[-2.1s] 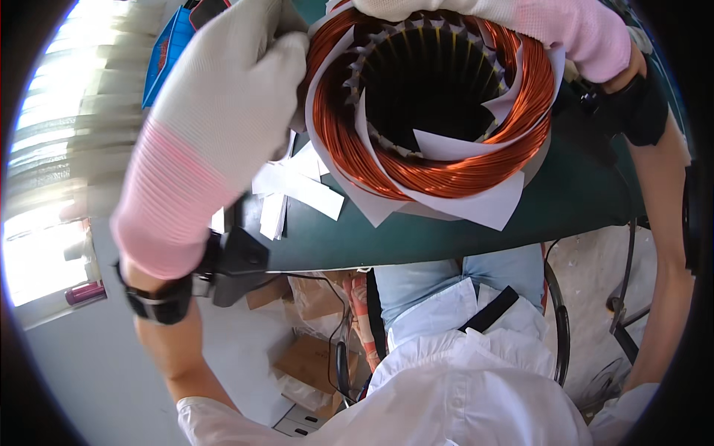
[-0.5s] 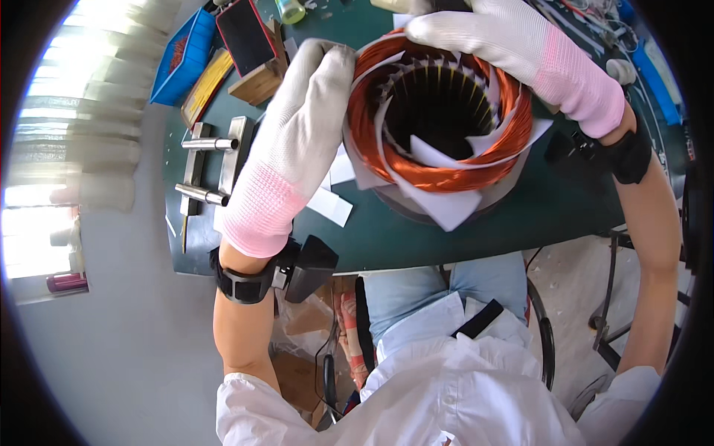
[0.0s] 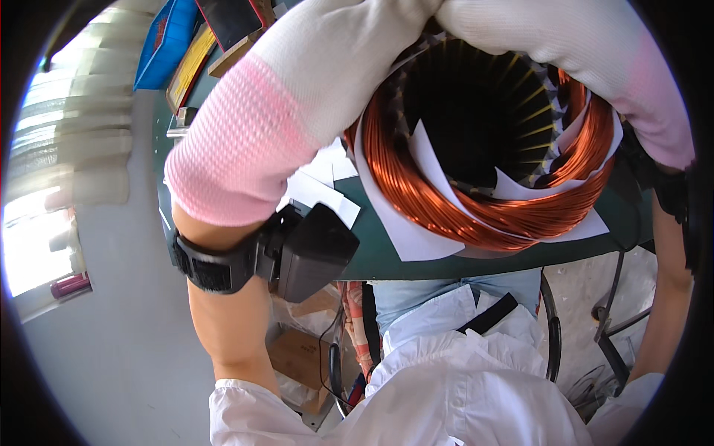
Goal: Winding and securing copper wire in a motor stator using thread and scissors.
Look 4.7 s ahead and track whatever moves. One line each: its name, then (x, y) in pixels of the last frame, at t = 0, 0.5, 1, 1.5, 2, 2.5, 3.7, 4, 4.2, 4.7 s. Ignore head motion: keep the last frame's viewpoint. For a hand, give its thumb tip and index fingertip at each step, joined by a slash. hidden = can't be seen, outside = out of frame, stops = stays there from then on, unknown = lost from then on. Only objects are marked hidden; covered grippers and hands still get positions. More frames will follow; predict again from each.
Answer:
motor stator with copper windings: (482, 134) (467, 124) (475, 112) (492, 97) (500, 112) (490, 101) (503, 109) (510, 121) (495, 125) (480, 124)
dark round turntable base: (463, 224) (456, 214) (462, 206) (459, 192) (456, 213) (457, 198) (451, 181) stops
left hand: outside outside (308, 47)/(335, 18) (319, 21)/(324, 37) outside/(364, 9) (349, 16)/(350, 33) (348, 50)/(361, 66) (359, 73)/(357, 84) (356, 57)/(360, 62) (331, 99)/(347, 124)
right hand: (442, 6)/(469, 8) outside outside outside outside outside outside (457, 9)/outside (440, 9)/outside (445, 14)/outside

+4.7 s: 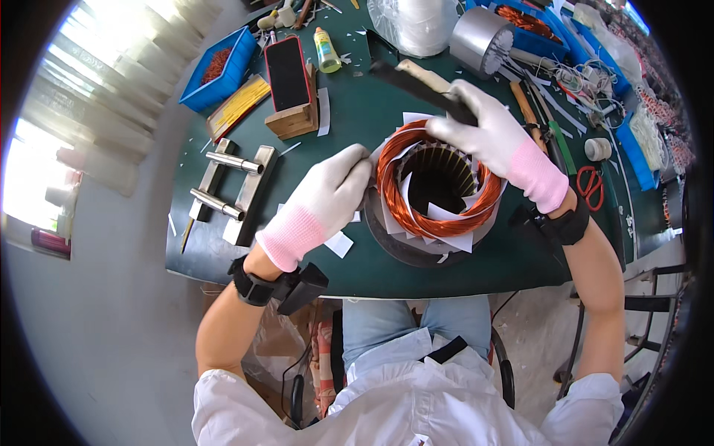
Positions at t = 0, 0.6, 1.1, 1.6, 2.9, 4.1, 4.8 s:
motor stator with copper windings: (437, 184) (444, 178) stops
dark round turntable base: (422, 248) (417, 209) (417, 209) (417, 209) (425, 240) (415, 244) (422, 246)
black-handled knife: (426, 91) (451, 135) (465, 163) stops
red-handled scissors: (589, 186) (589, 186) (589, 186) (587, 186) (531, 179) (544, 186) (523, 138)
left hand: (363, 164)/(366, 181) (322, 229)/(319, 198) (310, 258)/(304, 225) (402, 276)/(397, 218) (491, 249)/(486, 241) (481, 255)/(479, 244) (475, 263)/(473, 258)
right hand: (434, 127)/(435, 87) (507, 218)/(506, 192) (521, 276)/(523, 257) (576, 198)/(589, 193) (534, 244)/(531, 214) (530, 241)/(532, 227) (531, 188)/(539, 186)

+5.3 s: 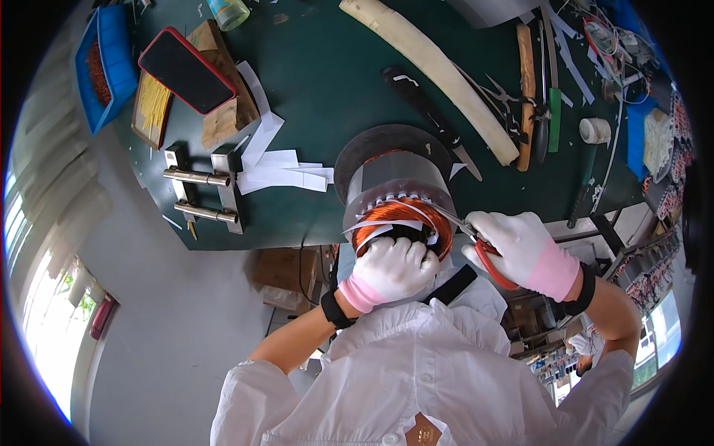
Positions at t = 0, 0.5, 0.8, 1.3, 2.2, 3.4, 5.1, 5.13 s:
red-handled scissors: (475, 237) (479, 222) (461, 252) (471, 226) (470, 238) (460, 248) (466, 223) (468, 222)
left hand: (417, 261)/(416, 264) (410, 266)/(414, 258) (433, 252)/(430, 236) (429, 254)/(423, 244) (409, 266)/(405, 254) (423, 246)/(423, 243) (396, 259)/(405, 257) (397, 259)/(405, 257)
right hand: (470, 251)/(479, 230) (478, 238)/(478, 210) (460, 276)/(468, 239) (471, 244)/(478, 229) (464, 254)/(468, 234) (457, 263)/(468, 238) (464, 232)/(475, 217) (466, 229)/(475, 213)

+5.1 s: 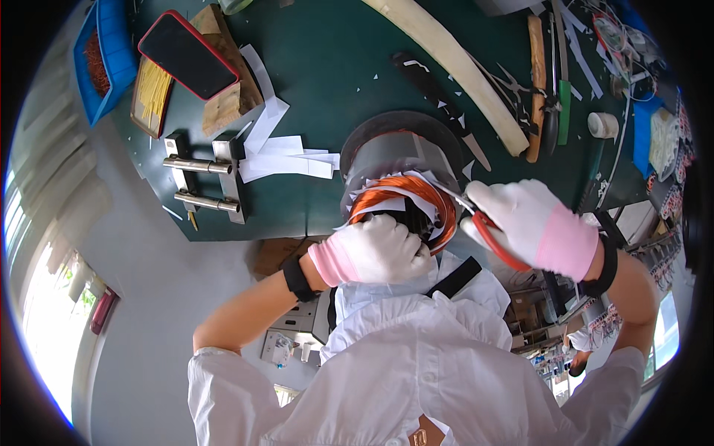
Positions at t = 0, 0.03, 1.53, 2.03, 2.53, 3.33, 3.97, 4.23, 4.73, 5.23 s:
motor stator with copper windings: (402, 195) (402, 195) (399, 190) (411, 193) (411, 194) (401, 189) (404, 190) (405, 192) (415, 192) (416, 190)
red-handled scissors: (474, 212) (476, 210) (484, 221) (487, 212) (474, 205) (480, 234) (487, 242) (478, 206) (474, 217) (473, 221)
left hand: (402, 248)/(411, 246) (402, 248)/(411, 246) (415, 244)/(417, 241) (412, 210)/(411, 170) (416, 212)/(409, 169) (437, 223)/(437, 214) (435, 234)/(436, 224) (433, 237)/(435, 229) (423, 221)/(414, 163) (418, 226)/(414, 180)
right hand: (473, 221)/(483, 205) (475, 217)/(484, 202) (479, 238)/(484, 220) (483, 231)/(489, 210) (486, 216)/(492, 195) (475, 255)/(484, 222) (483, 256)/(487, 226) (485, 223)/(490, 203) (480, 235)/(485, 206) (479, 241)/(484, 211)

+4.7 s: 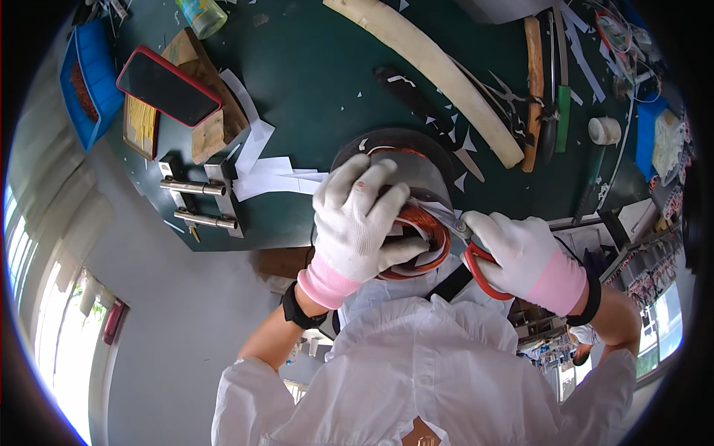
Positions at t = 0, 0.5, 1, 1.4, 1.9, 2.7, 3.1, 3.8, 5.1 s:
motor stator with copper windings: (404, 217) (405, 215) (406, 213) (407, 209) (400, 219) (395, 206) (391, 211) stops
red-handled scissors: (465, 237) (464, 241) (466, 244) (464, 241) (470, 236) (489, 236) (471, 239) (466, 221) (478, 252)
triangular white paper scrap: hidden hidden hidden hidden (389, 158) (317, 66) stops
left hand: (413, 241)/(402, 189) (409, 247)/(401, 208) (412, 252)/(401, 208) (412, 253)/(400, 204) (357, 151)/(368, 129) (424, 253)/(425, 248) (417, 256)/(421, 248) (419, 259)/(421, 253) (432, 247)/(430, 238)
right hand: (470, 255)/(477, 227) (469, 261)/(475, 232) (475, 258)/(472, 222) (472, 256)/(473, 224) (470, 254)/(479, 230) (480, 256)/(493, 236) (467, 256)/(480, 238) (476, 236)/(483, 213) (473, 267)/(480, 234)

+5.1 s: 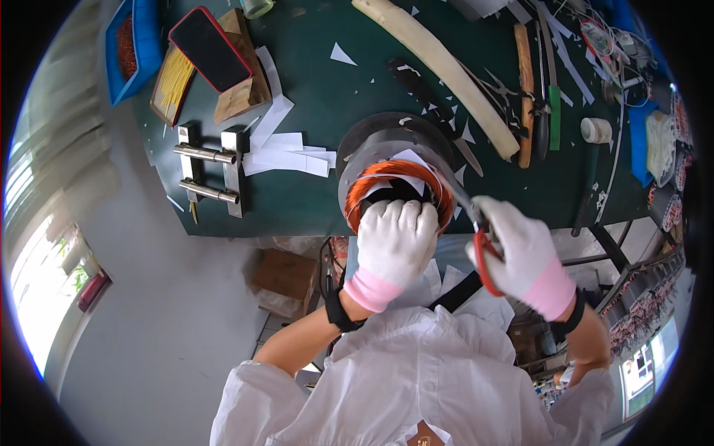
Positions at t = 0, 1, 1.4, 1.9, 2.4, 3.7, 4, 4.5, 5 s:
dark round turntable base: (394, 125) (395, 125) (397, 124) (387, 124) (369, 139) (366, 132) stops
red-handled scissors: (479, 226) (490, 211) (479, 187) (490, 165) (511, 239) (465, 254) (465, 245) (461, 253) (448, 251)
left hand: (433, 226)/(431, 212) (415, 244)/(423, 231) (413, 242)/(422, 233) (405, 225)/(406, 207) (388, 196)/(340, 165) (443, 226)/(352, 202) (433, 236)/(337, 217) (409, 231)/(391, 219) (412, 230)/(391, 221)
right hand: (474, 244)/(480, 206) (483, 224)/(479, 198) (478, 208)/(478, 184) (489, 184)/(489, 164) (503, 256)/(501, 233) (463, 280)/(473, 250) (476, 268)/(485, 243) (461, 275)/(472, 254) (443, 267)/(464, 252)

